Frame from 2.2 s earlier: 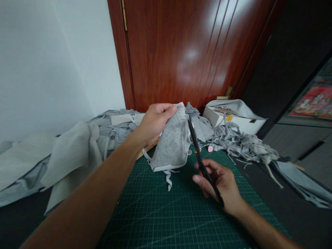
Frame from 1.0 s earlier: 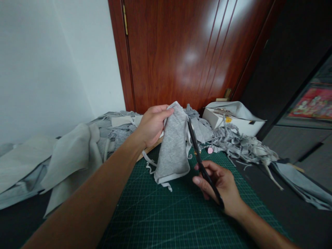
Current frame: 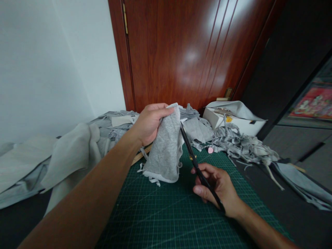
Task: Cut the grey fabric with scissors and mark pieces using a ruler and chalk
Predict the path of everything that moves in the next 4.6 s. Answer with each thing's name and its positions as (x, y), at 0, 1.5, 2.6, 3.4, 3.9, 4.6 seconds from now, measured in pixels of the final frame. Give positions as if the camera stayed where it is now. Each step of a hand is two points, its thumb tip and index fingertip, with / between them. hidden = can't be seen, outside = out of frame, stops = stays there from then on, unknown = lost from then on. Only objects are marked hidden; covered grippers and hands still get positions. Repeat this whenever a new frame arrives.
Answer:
grey fabric piece: (166, 148) (169, 152) (169, 153) stops
left hand: (178, 111)/(174, 114) (185, 118)/(180, 121) (184, 127)/(182, 124) (184, 136)/(184, 133) (185, 128)/(183, 128) (186, 133)/(184, 133)
right hand: (190, 196)/(193, 177) (189, 190)/(193, 176) (187, 188)/(193, 176) (187, 186)/(193, 176) (187, 185)/(194, 177) (186, 188)/(193, 175)

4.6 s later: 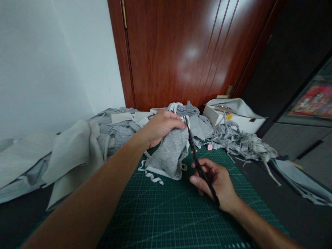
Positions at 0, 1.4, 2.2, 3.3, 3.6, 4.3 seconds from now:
black scissors: (195, 157) (215, 136) (215, 130) (226, 123) (231, 124) (214, 113)
grey fabric piece: (170, 151) (173, 153) (188, 156) (186, 161) (193, 162) (206, 174)
left hand: (186, 129)/(184, 129) (192, 129)/(188, 136) (187, 125)/(188, 129) (197, 146)/(194, 144) (189, 146)/(190, 135) (197, 165)/(197, 166)
right hand: (186, 183)/(193, 171) (202, 151)/(208, 148) (206, 149)/(211, 141) (217, 141)/(219, 134) (224, 139)/(225, 134) (207, 129)/(212, 122)

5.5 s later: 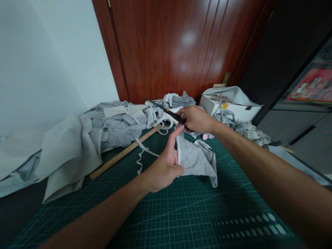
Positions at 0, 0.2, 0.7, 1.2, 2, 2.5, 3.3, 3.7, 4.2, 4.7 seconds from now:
black scissors: (174, 116) (171, 116) (194, 117) (173, 165) stops
grey fabric piece: (195, 158) (195, 160) (176, 136) (153, 116) (149, 112) (151, 113) (153, 116) stops
left hand: (187, 175)/(181, 127) (186, 176)/(186, 133) (170, 151)/(171, 120) (144, 131)/(145, 98) (143, 132)/(141, 92) (148, 132)/(142, 94) (152, 131)/(144, 95) (157, 134)/(145, 95) (152, 137)/(145, 96) (152, 137)/(148, 96)
right hand: (180, 127)/(176, 124) (180, 128)/(176, 126) (184, 129)/(188, 125) (171, 195)/(170, 179) (169, 200)/(168, 181) (168, 199)/(166, 177) (167, 201)/(166, 178) (167, 200)/(167, 178) (167, 197)/(169, 179) (167, 195)/(170, 179)

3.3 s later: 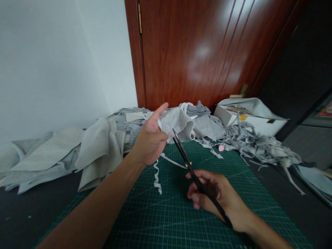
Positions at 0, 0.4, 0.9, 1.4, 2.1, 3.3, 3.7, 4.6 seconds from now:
grey fabric piece: (176, 123) (177, 124) (178, 124) (180, 124) (184, 128) hidden (181, 128) (183, 135)
left hand: (176, 137)/(169, 104) (182, 139)/(170, 104) (177, 141)/(169, 105) (178, 142)/(173, 105) (180, 146)/(176, 107) unknown
right hand: (187, 205)/(184, 183) (187, 205)/(185, 184) (186, 202)/(187, 185) (186, 200)/(187, 185) (186, 201)/(190, 190) stops

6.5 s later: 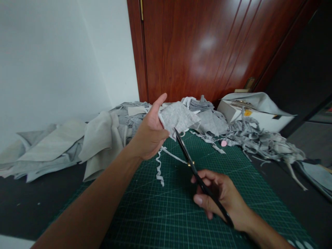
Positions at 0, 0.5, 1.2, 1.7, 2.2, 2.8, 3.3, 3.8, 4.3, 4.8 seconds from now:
grey fabric piece: (177, 118) (174, 114) (180, 118) (183, 122) (186, 129) (187, 133) (182, 142) (180, 135) (178, 125) (178, 122)
left hand: (184, 132)/(170, 95) (174, 131)/(166, 93) (178, 136)/(172, 98) (178, 139)/(176, 102) (182, 140)/(178, 107) (184, 137)/(179, 111) (183, 123)/(174, 130) (184, 126)/(181, 129) (189, 130)/(186, 117) (190, 132)/(180, 113)
right hand: (190, 206)/(192, 186) (192, 207)/(191, 187) (192, 206)/(192, 186) (193, 204)/(193, 185) (193, 205)/(193, 185) (191, 197)/(193, 183) (192, 196)/(195, 182) (191, 198)/(194, 184) (196, 197)/(194, 183) (199, 193)/(193, 182)

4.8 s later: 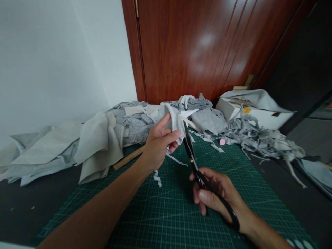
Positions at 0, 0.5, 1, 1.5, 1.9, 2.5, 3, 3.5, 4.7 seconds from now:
grey fabric piece: (174, 122) (175, 121) (175, 120) (177, 122) (177, 122) (177, 125) (179, 131) (178, 137) (178, 137)
left hand: (186, 132)/(176, 113) (188, 135)/(174, 113) (188, 142)/(173, 110) (192, 146)/(180, 112) (192, 146)/(179, 113) (192, 145)/(177, 113) (191, 144)/(182, 118) (175, 122)/(174, 129) (181, 132)/(177, 121)
right hand: (196, 195)/(190, 182) (199, 196)/(191, 182) (199, 194)/(191, 181) (201, 194)/(193, 180) (200, 192)/(194, 180) (194, 190)/(194, 183) (190, 192)/(193, 182) (186, 202)/(189, 187) (187, 195)/(190, 185)

